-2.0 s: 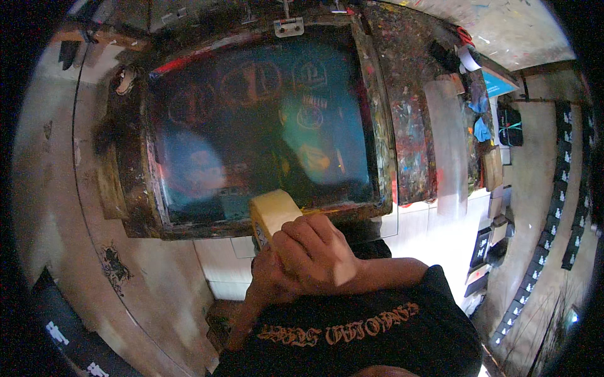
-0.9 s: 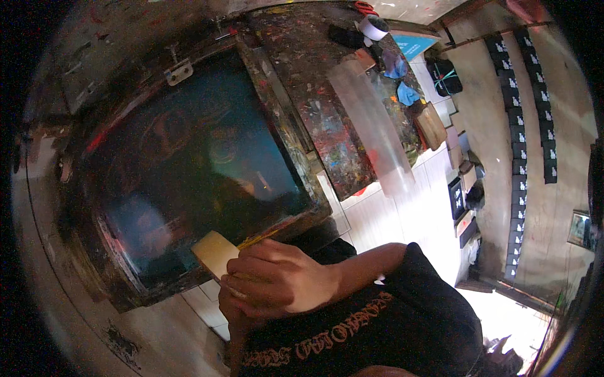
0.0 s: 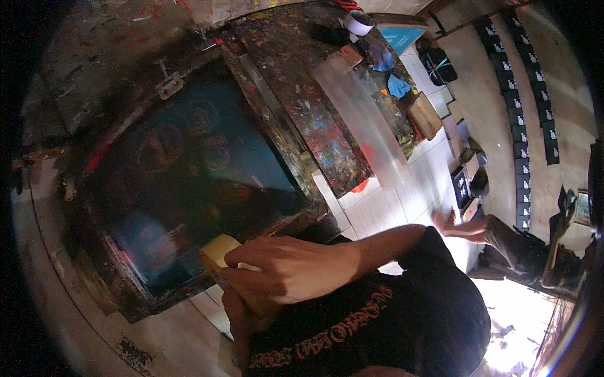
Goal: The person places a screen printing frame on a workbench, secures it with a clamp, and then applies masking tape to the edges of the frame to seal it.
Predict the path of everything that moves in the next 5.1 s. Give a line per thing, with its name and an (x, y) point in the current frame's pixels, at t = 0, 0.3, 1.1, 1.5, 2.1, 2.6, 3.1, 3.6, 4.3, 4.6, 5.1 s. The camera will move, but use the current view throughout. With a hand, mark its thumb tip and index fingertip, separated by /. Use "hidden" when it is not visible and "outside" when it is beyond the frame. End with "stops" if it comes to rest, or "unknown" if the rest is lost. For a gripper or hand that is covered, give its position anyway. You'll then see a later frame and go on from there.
yellowish roll of clear tape: (225, 264) (232, 266) (231, 282) (230, 286) (237, 286) (233, 289) (234, 289) (223, 289) (209, 283) (212, 282) (201, 281)
left hand: (268, 290)/(248, 274) (272, 290)/(250, 273) (275, 310)/(253, 280) (277, 312)/(255, 284) (271, 313)/(252, 293) (275, 312)/(251, 293) (275, 315)/(250, 298) (269, 317)/(240, 294) (251, 305)/(217, 288) (256, 304)/(224, 287) (236, 303)/(212, 283)
right hand: (258, 294)/(236, 280) (266, 292)/(243, 280) (260, 299)/(232, 283) (252, 303)/(250, 292) (271, 291)/(260, 289) (263, 304)/(240, 294) (271, 297)/(253, 292) (252, 303)/(249, 289) (238, 278)/(225, 275) (249, 269)/(230, 271) (243, 270)/(223, 276)

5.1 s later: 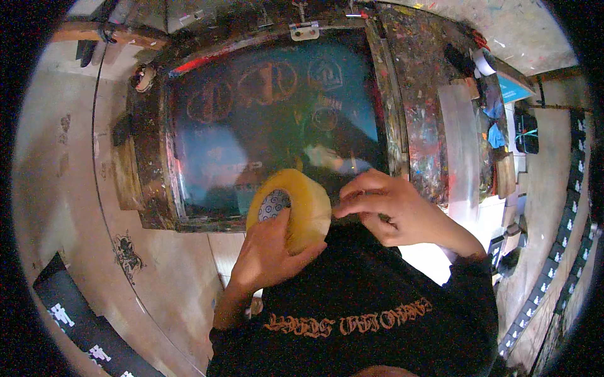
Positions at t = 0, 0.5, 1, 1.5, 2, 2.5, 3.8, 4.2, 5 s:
yellowish roll of clear tape: (288, 211) (295, 213) (186, 217) (120, 274) (159, 131) (202, 94) (207, 98) stops
strip of clear tape: hidden hidden hidden hidden (431, 171) (378, 167) (341, 126) (341, 132) (335, 140)
left hand: (323, 246)/(301, 217) (302, 221)/(296, 205) (186, 210)/(169, 189) (123, 338)/(77, 319) (155, 163)/(149, 146) (229, 85)/(218, 70) (345, 181)/(340, 182) (342, 181)/(338, 180) (341, 185)/(329, 179)
right hand: (359, 216)/(344, 213) (316, 154)/(319, 151) (471, 84)/(474, 83) (558, 211)/(553, 209) (461, 166)/(466, 156) (446, 128)/(428, 111) (338, 68)/(336, 67) (337, 75)/(335, 73) (338, 78)/(336, 76)

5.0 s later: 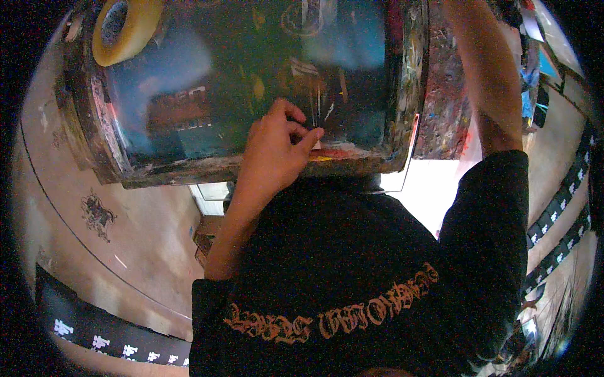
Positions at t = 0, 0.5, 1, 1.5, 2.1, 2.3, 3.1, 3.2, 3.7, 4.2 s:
yellowish roll of clear tape: (126, 25) (126, 25) (126, 25) (126, 25) (116, 27) (95, 58) (50, 242) (70, 245) (119, 223) (73, 316)
strip of clear tape: (313, 52) (311, 56) (310, 51) (314, 50) (315, 31) stops
left hand: (317, 133)/(297, 121) (312, 135)/(284, 120) (297, 152)/(273, 134) (331, 194)/(317, 171) (84, 76)/(67, 63) (65, 108)/(50, 87) unknown
right hand: outside outside outside (296, 8)/outside (106, 31)/outside (107, 21)/(124, 4) (28, 220)/(27, 182) unknown

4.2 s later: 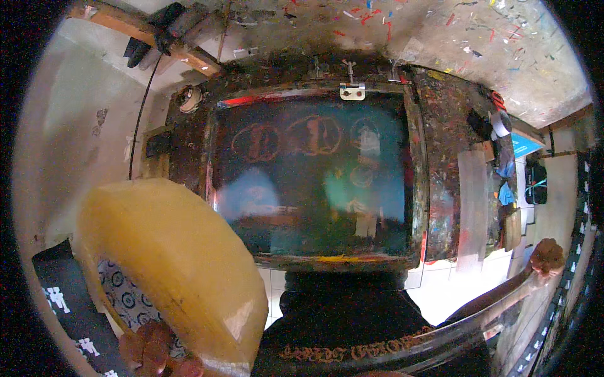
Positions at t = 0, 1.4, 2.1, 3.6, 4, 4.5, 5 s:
yellowish roll of clear tape: (168, 281) (262, 124) stops
strip of clear tape: hidden (376, 164) (351, 179) (357, 185) (354, 188) (362, 191) (360, 181)
left hand: (238, 324)/(217, 287) (354, 180)/(350, 140) (364, 233)/(360, 231) (370, 243)/(349, 234) (365, 247)/(346, 241) (377, 263)/(370, 256) (378, 264)/(366, 256)
right hand: (537, 262)/(535, 259) (421, 152)/(415, 136) (372, 124)/(368, 123) (372, 138)/(371, 123) (365, 138)/(369, 124) (363, 169)/(357, 139) (350, 147)/(352, 122)

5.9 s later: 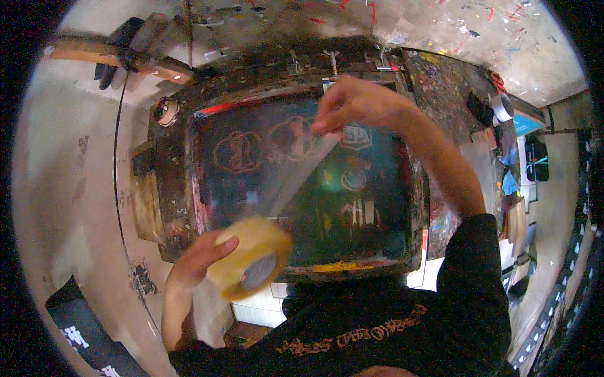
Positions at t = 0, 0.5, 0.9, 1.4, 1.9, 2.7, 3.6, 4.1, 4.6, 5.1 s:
yellowish roll of clear tape: (249, 258) (166, 268) (160, 293) (189, 167) (224, 144) stops
strip of clear tape: hidden hidden hidden (469, 284) (494, 340) (426, 203) (399, 177) (395, 178) (394, 179) (399, 183)
left hand: (234, 241)/(244, 238) (213, 351)/(199, 340) outside (209, 239)/(200, 219) (252, 169)/(239, 151) (395, 141)/(395, 140) (391, 121)/(388, 114) (388, 125)/(384, 116) (390, 127)/(385, 113) (395, 128)/(387, 106)
right hand: (319, 131)/(324, 133) (525, 243)/(528, 239) (540, 306)/(541, 304) (511, 286)/(516, 284) (522, 341)/(517, 356) (441, 265)/(442, 261) (403, 237)/(419, 237) (399, 239)/(417, 232) (398, 240)/(423, 226) (405, 243)/(427, 231)

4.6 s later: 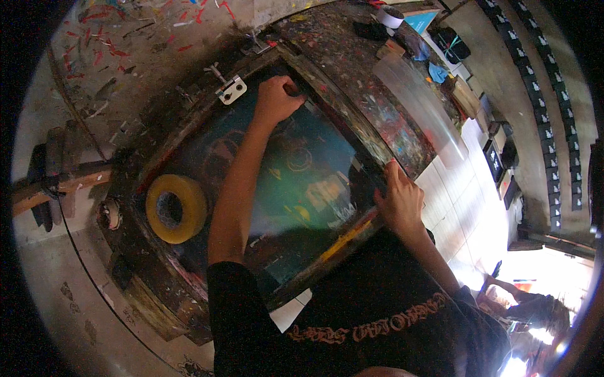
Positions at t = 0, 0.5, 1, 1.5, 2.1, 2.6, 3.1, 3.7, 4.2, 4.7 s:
yellowish roll of clear tape: (176, 208) (176, 208) (176, 208) (176, 208) (176, 208) (176, 208) (176, 208) (200, 240) (288, 335) (280, 363)
strip of clear tape: (340, 141) (347, 141) (355, 145) (361, 158) stops
left hand: (305, 98)/(292, 90) (310, 96)/(290, 82) (312, 94)/(295, 84) (331, 124)/(318, 105) (340, 128)/(320, 107) (336, 125)/(318, 103) (305, 133)/(278, 107) (227, 267)/(197, 258) (370, 347)/(335, 338) (372, 353)/(358, 340)
right hand: (381, 191)/(395, 164) (389, 190)/(401, 165) (401, 189)/(409, 164) (394, 192)/(409, 157) (391, 223)/(395, 208) (389, 228)/(400, 219) (369, 234)/(371, 217) (240, 196)/(240, 195) (476, 243)/(473, 241) (481, 233)/(474, 230)

